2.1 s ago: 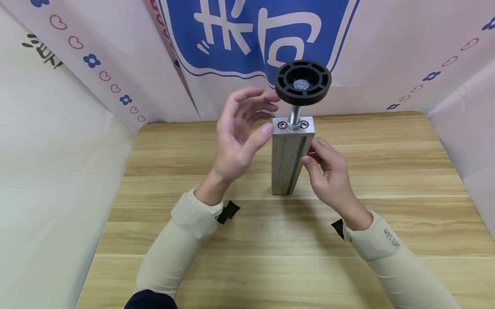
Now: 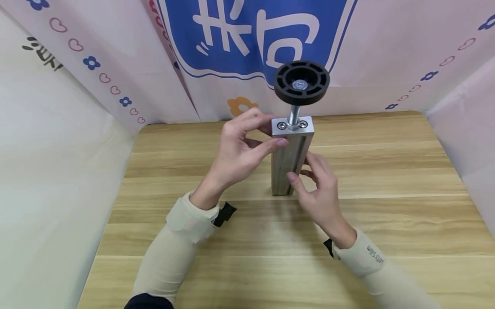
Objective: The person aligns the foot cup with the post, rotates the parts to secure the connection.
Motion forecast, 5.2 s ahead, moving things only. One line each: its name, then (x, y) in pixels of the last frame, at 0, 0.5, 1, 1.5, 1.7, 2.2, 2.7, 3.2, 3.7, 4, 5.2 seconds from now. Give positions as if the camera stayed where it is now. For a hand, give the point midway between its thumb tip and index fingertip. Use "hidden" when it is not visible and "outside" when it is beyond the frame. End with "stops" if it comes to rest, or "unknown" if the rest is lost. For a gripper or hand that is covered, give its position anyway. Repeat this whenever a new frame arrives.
aluminum post with black foot cup: (291, 149) (289, 147) (288, 148) (287, 149) (286, 149) (283, 149) (279, 151) (272, 154) (269, 158) (268, 158) (271, 165)
left hand: (277, 134) (275, 132) (273, 133) (268, 127) (267, 128) (261, 129) (255, 132) (245, 139) (238, 144) (235, 146) (230, 155)
right hand: (286, 161) (281, 170) (280, 172) (281, 172) (283, 173) (288, 173) stops

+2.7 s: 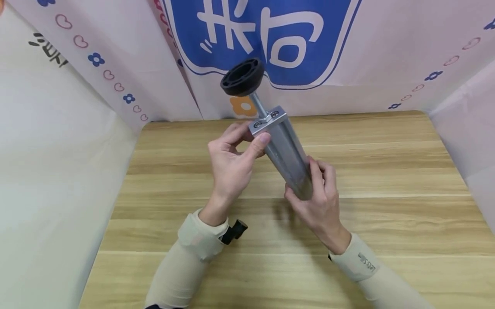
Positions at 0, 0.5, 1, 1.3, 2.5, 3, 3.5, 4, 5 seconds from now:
aluminum post with black foot cup: (282, 149) (275, 152) (272, 156) (270, 156) (273, 163) stops
left hand: (259, 129) (248, 137) (241, 141) (239, 144) (233, 152) (231, 157) (229, 160) (228, 163) (228, 168)
right hand: (292, 171) (291, 172) (291, 172) (290, 171) (290, 172) (289, 171) (286, 170) (285, 169) (282, 169)

